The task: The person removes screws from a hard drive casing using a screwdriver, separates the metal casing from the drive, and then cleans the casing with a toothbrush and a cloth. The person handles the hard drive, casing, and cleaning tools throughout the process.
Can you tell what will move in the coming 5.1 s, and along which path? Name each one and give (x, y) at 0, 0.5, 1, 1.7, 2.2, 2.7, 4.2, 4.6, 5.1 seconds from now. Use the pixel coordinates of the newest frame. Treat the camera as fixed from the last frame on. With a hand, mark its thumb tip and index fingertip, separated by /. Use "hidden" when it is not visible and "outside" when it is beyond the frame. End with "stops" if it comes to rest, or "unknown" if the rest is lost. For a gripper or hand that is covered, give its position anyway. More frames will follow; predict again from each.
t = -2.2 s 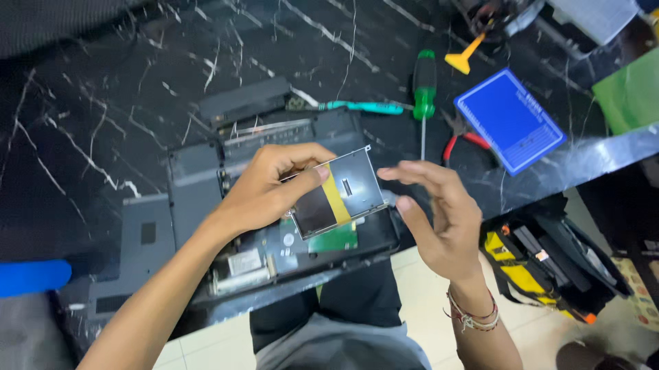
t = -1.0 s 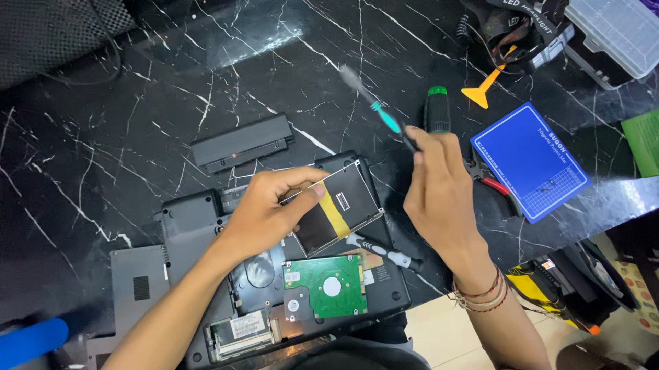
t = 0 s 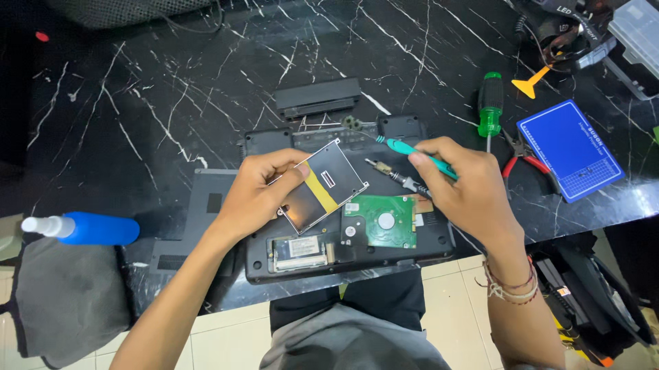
metal hard drive casing with yellow tape: (316, 187) (206, 266) (93, 365) (50, 326) (52, 320) (54, 315) (203, 281) (211, 287) (205, 292)
teal and black toothbrush: (405, 149) (294, 238) (175, 305) (147, 297) (144, 301) (139, 294) (274, 280) (285, 260) (276, 256)
left hand: (301, 173)/(322, 170) (185, 255)/(203, 240) outside/(62, 347) (17, 337)/(15, 314) (14, 332)/(18, 310) (18, 329)/(20, 310) (175, 276)/(222, 238) (200, 288)/(224, 250) (195, 290)/(217, 252)
right hand: (413, 162)/(406, 157) (312, 253)/(304, 237) (197, 327)/(172, 294) (172, 316)/(148, 288) (173, 316)/(145, 290) (164, 307)/(137, 286) (300, 284)/(276, 271) (313, 269)/(286, 258) (301, 262)/(280, 256)

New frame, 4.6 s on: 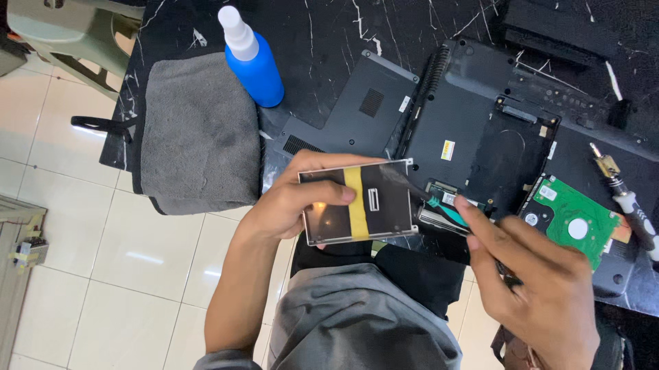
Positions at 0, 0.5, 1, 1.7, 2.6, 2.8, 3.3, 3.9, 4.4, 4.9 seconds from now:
metal hard drive casing with yellow tape: (356, 201) (344, 202) (340, 202) (341, 208) (343, 207) (345, 208) (341, 208) (341, 200) (343, 210) (343, 201)
teal and black toothbrush: (453, 214) (444, 203) (458, 201) (435, 239) (377, 236) (411, 241) (394, 244) (430, 228) (432, 232) (484, 191)
left hand: (349, 196)/(384, 166) (338, 195)/(373, 165) (333, 196)/(372, 169) (337, 203)/(376, 179) (335, 202)/(379, 175) (339, 203)/(380, 173) (333, 201)/(375, 173) (333, 197)/(370, 165) (338, 202)/(375, 173) (336, 197)/(370, 168)
right hand: (475, 239)/(456, 212) (467, 224)/(447, 206) (480, 229)/(454, 197) (471, 248)/(431, 221) (417, 238)/(377, 220) (448, 252)/(408, 228) (435, 254)/(396, 229) (460, 235)/(431, 208) (466, 230)/(433, 207) (525, 196)/(493, 172)

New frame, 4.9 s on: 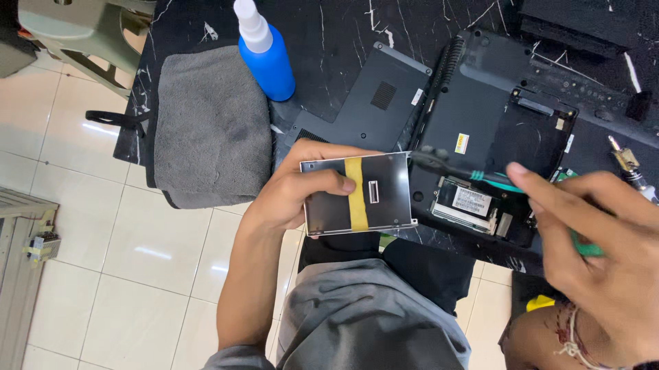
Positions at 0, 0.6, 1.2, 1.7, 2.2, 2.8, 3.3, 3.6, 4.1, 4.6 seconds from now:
metal hard drive casing with yellow tape: (357, 194) (354, 203) (355, 206) (357, 211) (359, 210) (356, 211) (362, 208) (367, 201) (365, 198) (360, 195)
teal and black toothbrush: (502, 184) (507, 222) (465, 235) (456, 224) (453, 211) (478, 238) (466, 223) (404, 205) (402, 189) (479, 187)
left hand: (351, 190)/(385, 161) (346, 197)/(386, 168) (348, 202)/(390, 171) (352, 206)/(394, 177) (356, 203)/(394, 176) (352, 206)/(394, 178) (357, 184)/(396, 171) (321, 123)/(401, 160) (316, 113)/(397, 159) (351, 153)/(385, 150)
right hand: (546, 189)/(513, 164) (539, 227)/(508, 191) (499, 238)/(462, 209) (491, 230)/(457, 200) (483, 220)/(447, 194) (510, 235)/(471, 209) (493, 233)/(459, 203) (442, 206)/(412, 189) (453, 187)/(413, 174) (518, 188)/(490, 168)

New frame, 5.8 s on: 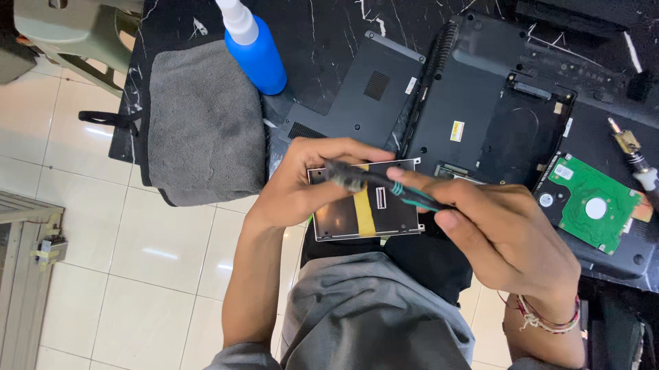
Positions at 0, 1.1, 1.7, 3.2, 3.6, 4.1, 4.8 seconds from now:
metal hard drive casing with yellow tape: (364, 200) (361, 203) (352, 204) (359, 196) (351, 192) (355, 200) (363, 206)
teal and black toothbrush: (420, 200) (448, 234) (463, 242) (393, 226) (398, 179) (377, 235) (446, 206)
left hand: (364, 179)/(390, 157) (362, 181)/(386, 162) (358, 184)/(379, 165) (355, 171)/(388, 160) (300, 125)/(381, 158) (305, 116)/(363, 168) (367, 148)/(355, 179)
right hand: (441, 213)/(417, 193) (470, 231)/(419, 217) (493, 249)/(472, 229) (426, 230)/(417, 214) (431, 188)/(419, 173) (393, 267)/(407, 264) (474, 217)/(474, 202)

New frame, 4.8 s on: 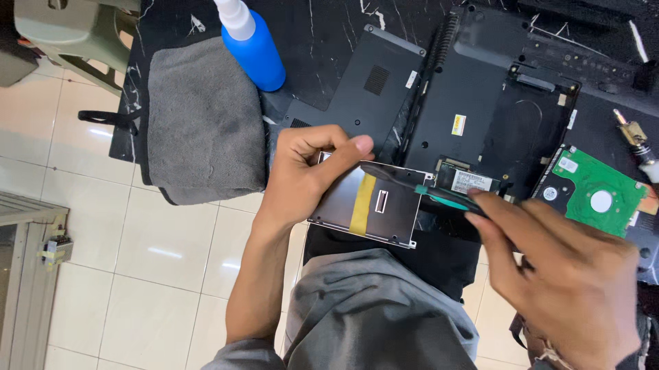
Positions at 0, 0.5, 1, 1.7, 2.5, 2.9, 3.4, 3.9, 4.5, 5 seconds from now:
metal hard drive casing with yellow tape: (364, 200) (367, 183) (368, 186) (373, 185) outside outside outside (436, 241) (215, 238) (234, 228)
teal and black toothbrush: (449, 200) (562, 202) (411, 249) (497, 182) outside outside outside outside hidden hidden
gray cloth: (204, 121) (204, 121) (204, 121) (204, 121) (204, 121) (204, 121) (204, 121) (204, 121) (252, 121) (323, 158)
left hand: (368, 141)/(357, 173) (375, 153)/(358, 152) (375, 157)/(360, 156) (368, 152)/(368, 153) outside outside outside (424, 250)/(435, 223) (207, 246)/(153, 196) (228, 234)/(223, 210)
right hand: (478, 210)/(477, 196) (575, 232)/(572, 216) (435, 252)/(423, 246) (529, 193)/(515, 175) outside outside outside (470, 261)/(500, 232) (278, 167)/(303, 150) (357, 212)/(401, 197)

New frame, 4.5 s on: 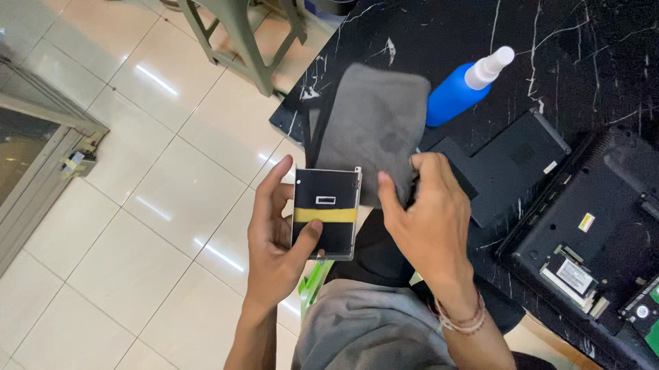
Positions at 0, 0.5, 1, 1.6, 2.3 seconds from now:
metal hard drive casing with yellow tape: (325, 214) (338, 212) (421, 244) (437, 286) (421, 281)
gray cloth: (373, 134) (443, 185) (485, 253) (502, 248) (544, 267)
left hand: (318, 218)/(289, 161) (333, 215)/(334, 194) (417, 254)/(437, 197) (424, 280)/(451, 233) (412, 274)/(438, 225)
right hand: (385, 178)/(410, 172) (457, 237)/(497, 238) (441, 301)/(452, 280) (520, 261)/(539, 247) (570, 283)/(584, 260)

